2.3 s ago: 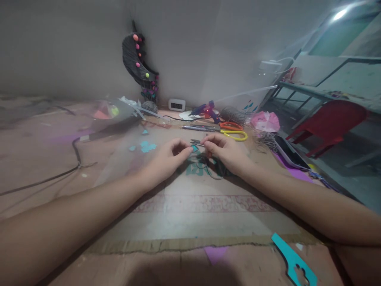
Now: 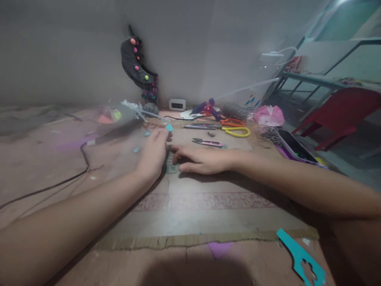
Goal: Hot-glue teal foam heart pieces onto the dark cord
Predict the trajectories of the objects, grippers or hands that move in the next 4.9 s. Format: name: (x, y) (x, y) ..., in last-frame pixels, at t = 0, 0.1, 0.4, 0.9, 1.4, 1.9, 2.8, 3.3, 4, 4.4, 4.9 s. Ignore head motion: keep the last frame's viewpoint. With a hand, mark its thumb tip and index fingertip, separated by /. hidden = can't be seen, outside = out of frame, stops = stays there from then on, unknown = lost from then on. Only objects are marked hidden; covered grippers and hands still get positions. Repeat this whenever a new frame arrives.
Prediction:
small teal foam heart: (172, 131) (171, 129) (177, 132) (182, 134) (194, 144) (194, 145) (194, 146) hidden hidden (195, 159) (207, 175)
thin dark cord: hidden hidden hidden (212, 158) (210, 156) (207, 159) (214, 146) (215, 149) (204, 152) (199, 151) (206, 150)
right hand: (181, 171)/(178, 168) (180, 163)/(187, 172) (201, 150)/(196, 151) (210, 142)/(207, 145) (211, 143)/(208, 141) (204, 156)/(201, 156) (212, 134)/(207, 122) (215, 128)/(216, 133) (202, 142)/(204, 147) (195, 157)/(190, 145) (222, 150)/(223, 154)

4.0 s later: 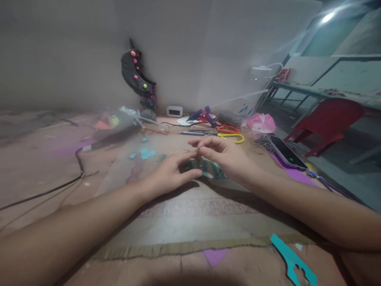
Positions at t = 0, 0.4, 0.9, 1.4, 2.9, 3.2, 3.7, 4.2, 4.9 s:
small teal foam heart: hidden (190, 165) (202, 180) stops
thin dark cord: (199, 157) (194, 157) (202, 155) (209, 151) (203, 150) (222, 137) (220, 137) (200, 157) (203, 154)
left hand: (203, 172)/(204, 159) (195, 155)/(196, 162) (187, 145)/(187, 151) (189, 152)/(189, 153) (195, 160)/(193, 166) (195, 162)/(192, 166) (190, 155)/(190, 155) (194, 156)/(197, 157) (198, 165)/(196, 170)
right hand: (197, 148)/(199, 153) (190, 163)/(186, 151) (217, 156)/(218, 159) (232, 147)/(231, 147) (211, 145)/(209, 148) (223, 130)/(220, 132) (224, 129)/(221, 132) (208, 154)/(205, 157) (210, 147)/(207, 151)

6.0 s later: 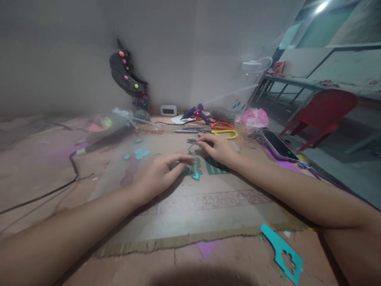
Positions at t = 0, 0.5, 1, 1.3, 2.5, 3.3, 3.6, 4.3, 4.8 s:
small teal foam heart: (196, 176) (196, 176) (196, 176) (197, 181) (192, 169) (187, 155) (182, 152) stops
thin dark cord: (190, 148) (190, 148) (189, 148) (189, 149) (195, 162) (194, 157) (203, 151) (202, 148) (205, 160)
left hand: (186, 163)/(193, 161) (202, 189)/(194, 197) (195, 180)/(200, 173) (195, 181)/(198, 179) (188, 165)/(190, 168) (185, 153)/(183, 160) (180, 148)/(179, 155) stops
right hand: (198, 143)/(197, 146) (198, 143)/(197, 145) (198, 144)/(197, 147) (197, 144)/(196, 147) (189, 167)/(192, 169) (189, 155)/(201, 163) (193, 190)/(211, 201) (200, 141)/(199, 143) (208, 157)/(209, 160)

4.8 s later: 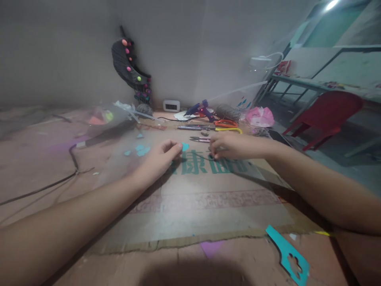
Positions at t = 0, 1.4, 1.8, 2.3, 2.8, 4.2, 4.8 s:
blue hot glue gun: (199, 108) (199, 108) (199, 108) (199, 108) (212, 97) hidden (213, 148)
right hand: (211, 155)/(212, 157) (207, 138)/(207, 138) (214, 132)/(211, 127) (203, 114)/(206, 110) (207, 108)/(209, 112) unknown

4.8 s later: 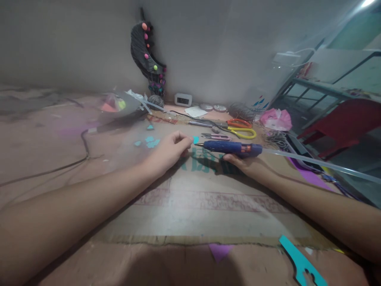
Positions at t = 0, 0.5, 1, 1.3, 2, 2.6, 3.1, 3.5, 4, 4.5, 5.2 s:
small teal foam heart: (196, 140) (195, 140) (195, 140) (195, 140) (195, 140) (195, 139) (196, 140) (197, 142) (197, 141) (196, 140) (201, 146)
thin dark cord: (222, 160) (222, 160) (222, 160) (222, 160) (222, 160) (222, 160) (222, 160) (222, 160) (222, 160) (213, 156) (214, 155)
blue hot glue gun: (229, 148) (229, 147) (229, 147) (230, 147) (233, 140) (237, 133) (223, 98) (213, 105) stops
left hand: (193, 140)/(188, 147) (193, 140)/(188, 147) (193, 140)/(188, 146) (192, 140)/(188, 147) (193, 140)/(188, 147) (193, 139)/(189, 146) (194, 139)/(189, 147) (193, 140)/(188, 147) (194, 140)/(189, 147) (194, 139)/(189, 146) (200, 145)/(194, 150)

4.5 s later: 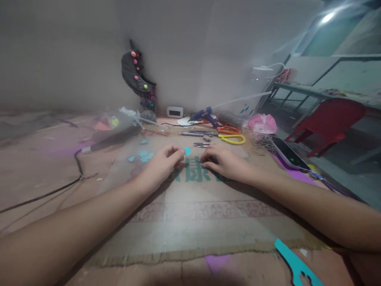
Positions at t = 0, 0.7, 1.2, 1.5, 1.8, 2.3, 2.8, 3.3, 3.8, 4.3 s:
small teal foam heart: (187, 151) (192, 156) (194, 161) (194, 161) (195, 162) (196, 162) (195, 160) stops
left hand: (185, 150)/(181, 157) (191, 156)/(185, 161) (192, 160)/(188, 164) (193, 160)/(189, 165) (193, 161)/(190, 165) (196, 161)/(193, 167) (196, 167)/(194, 170) (192, 168)/(194, 169) (196, 161)/(192, 171) (194, 161)/(193, 159)
right hand: (201, 165)/(203, 163) (203, 161)/(198, 166) (204, 158)/(200, 164) (202, 159)/(201, 163) (201, 161)/(201, 162) (197, 161)/(198, 165) (196, 160)/(198, 163) (196, 160)/(198, 164) (195, 160)/(199, 164) (196, 158)/(202, 162)

